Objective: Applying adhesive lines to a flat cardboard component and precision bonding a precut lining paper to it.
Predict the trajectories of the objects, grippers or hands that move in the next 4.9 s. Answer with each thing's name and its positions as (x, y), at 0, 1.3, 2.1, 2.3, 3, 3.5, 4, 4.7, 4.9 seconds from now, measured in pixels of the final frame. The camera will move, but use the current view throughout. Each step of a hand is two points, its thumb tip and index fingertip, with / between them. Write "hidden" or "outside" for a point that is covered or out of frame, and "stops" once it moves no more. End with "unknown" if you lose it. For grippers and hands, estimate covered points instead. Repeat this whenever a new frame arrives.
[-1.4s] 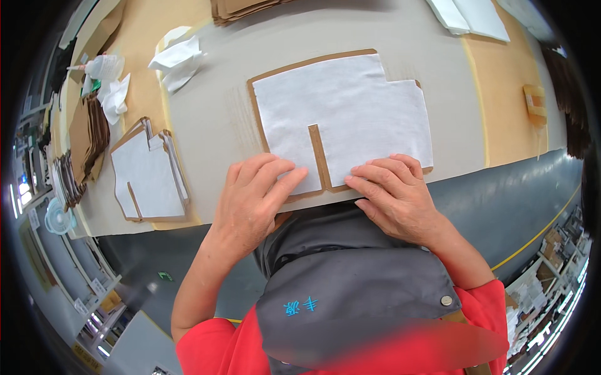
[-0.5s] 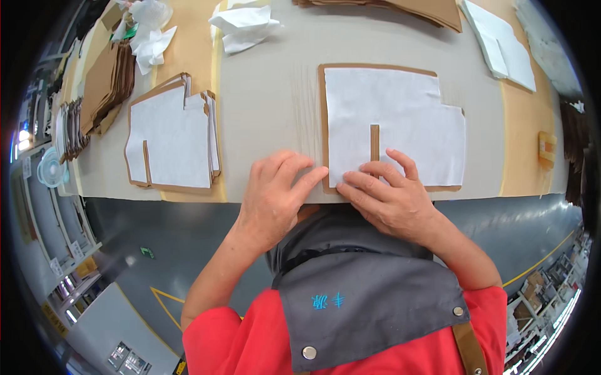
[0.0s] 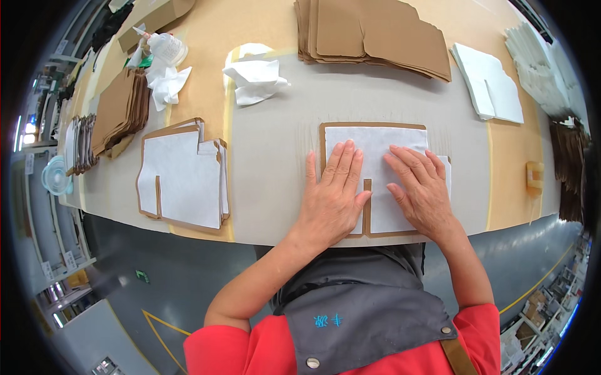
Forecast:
left hand: (365, 195)/(361, 154) (357, 179)/(350, 138) (357, 188)/(343, 146) (355, 188)/(336, 147) (346, 251)/(351, 216) (326, 247)/(325, 214) (321, 251)/(318, 218) (345, 239)/(339, 197) (363, 204)/(358, 160)
right hand: (390, 186)/(390, 159) (375, 195)/(379, 151) (404, 187)/(413, 146) (407, 175)/(415, 134) (369, 267)/(370, 214) (361, 267)/(360, 216) (376, 257)/(382, 204) (424, 239)/(454, 197) (408, 220)/(432, 169)

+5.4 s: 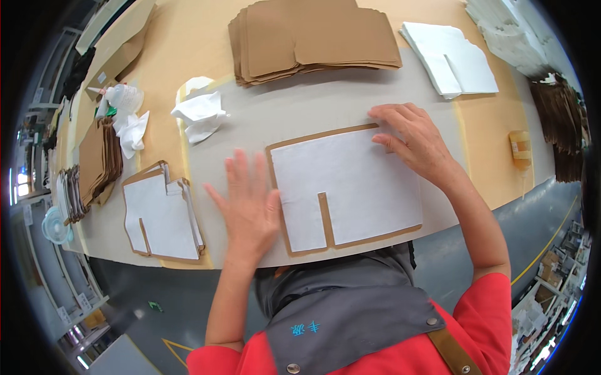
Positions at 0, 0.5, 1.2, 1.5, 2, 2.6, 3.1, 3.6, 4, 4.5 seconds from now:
brown cardboard panel with white lining: (344, 187) (346, 183) (327, 202) (208, 230) (165, 218) (152, 218) stops
plain brown cardboard panel: (317, 33) (317, 33) (317, 33) (317, 33) (317, 33) (311, 27) (323, 15) (403, 6) (346, 190) (345, 199)
left hand: (266, 189)/(244, 155) (294, 223)/(288, 190) (280, 225)/(255, 192) (192, 271)/(185, 256) (145, 212)/(127, 197) (135, 208)/(119, 191) (230, 14)/(252, 32) (359, 31)/outside (286, 196)/(271, 153) (288, 201)/(284, 176)
right hand: (377, 139)/(377, 117) (369, 130)/(380, 120) (406, 142)/(418, 141) (284, 176)/(264, 156) (178, 166)/(177, 147) (284, 69)/(284, 64) (307, 35)/(307, 30) (419, 42)/(425, 27) (409, 167)/(407, 160) (412, 176)/(432, 139)

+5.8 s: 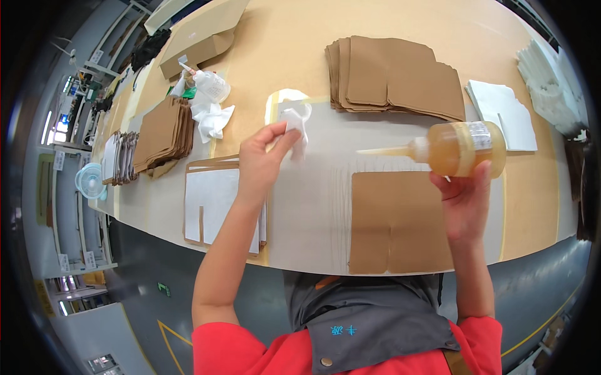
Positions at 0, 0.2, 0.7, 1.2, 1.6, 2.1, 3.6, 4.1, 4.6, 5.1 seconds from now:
amber glue squeeze bottle: (458, 149) (427, 164) (435, 204) (511, 196) (498, 211) (451, 214) (433, 240) (455, 242) (479, 238) (492, 233)
crumpled white tissue: (296, 131) (310, 162) (351, 251) (293, 116) stops
left hand: (296, 134)/(296, 126) (302, 163)/(307, 156) (346, 247)/(333, 248) (278, 131)/(295, 111) (376, 239)/(375, 195) (368, 240)/(359, 203) (369, 237)/(360, 209) (366, 237)/(358, 209) (363, 237)/(351, 210) (361, 238)/(350, 209)
right hand: (486, 162)/(460, 138) (446, 180)/(433, 148) (464, 209)/(435, 176) (534, 207)/(515, 177) (514, 225)/(509, 192) (428, 261)/(467, 178) (402, 253)/(437, 219) (417, 264)/(466, 223) (443, 263)/(496, 218) (468, 251)/(512, 209)

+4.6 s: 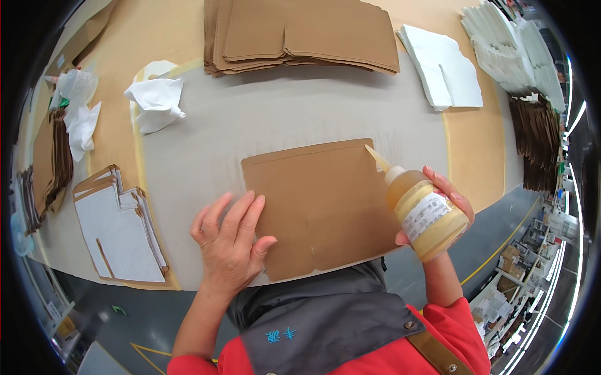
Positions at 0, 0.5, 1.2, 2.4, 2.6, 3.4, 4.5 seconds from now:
amber glue squeeze bottle: (424, 212) (441, 204) (446, 229) (452, 268) (450, 272) (427, 281) (430, 254)
left hand: (276, 236)/(255, 202) (274, 238)/(253, 201) (270, 236)/(249, 200) (264, 229)/(246, 189) (261, 227)/(245, 189) (263, 227)/(247, 188) (270, 225)/(265, 205)
right hand: (385, 252)/(451, 199) (415, 237)/(466, 180) (405, 258)/(467, 214) (430, 297)/(471, 249) (427, 301)/(468, 254) (406, 311)/(447, 260) (422, 296)/(451, 212)

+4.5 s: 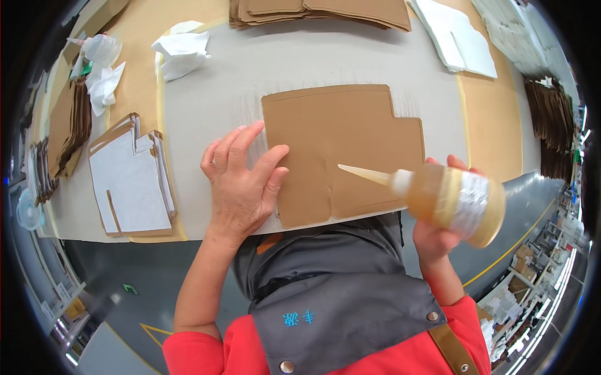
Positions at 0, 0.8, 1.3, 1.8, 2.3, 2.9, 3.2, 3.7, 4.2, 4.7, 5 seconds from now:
amber glue squeeze bottle: (453, 201) (416, 208) (424, 211) (422, 241) (476, 213) (420, 159) (420, 168) (419, 194) (402, 213) (413, 169) (405, 100)
right hand: (447, 243)/(471, 163) (372, 248)/(443, 178) (387, 258)/(447, 179) (390, 283)/(445, 210) (495, 241)/(486, 184) (423, 191)/(433, 119) (427, 199)/(432, 129) (423, 227)/(432, 152) (401, 253)/(414, 170) (458, 181)/(409, 138) (432, 115)/(415, 71)

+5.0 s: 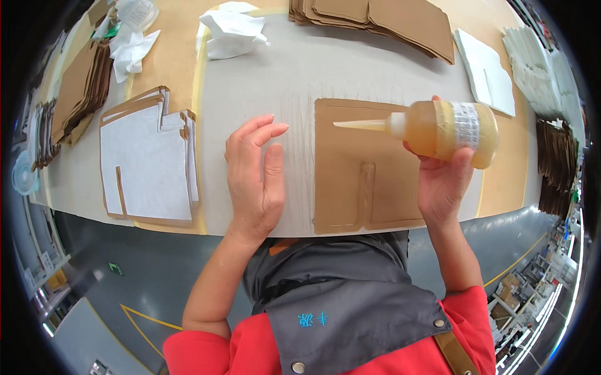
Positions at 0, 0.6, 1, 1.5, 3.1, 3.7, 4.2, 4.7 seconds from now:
amber glue squeeze bottle: (448, 131) (426, 117) (421, 147) (415, 191) (520, 170) stops
right hand: (472, 150)/(457, 106) (440, 133)/(434, 93) (437, 169)/(431, 113) (425, 222)/(422, 147) (463, 61)/(467, 65) (466, 63)/(468, 69) (466, 64)/(465, 69) (476, 59)/(473, 63)

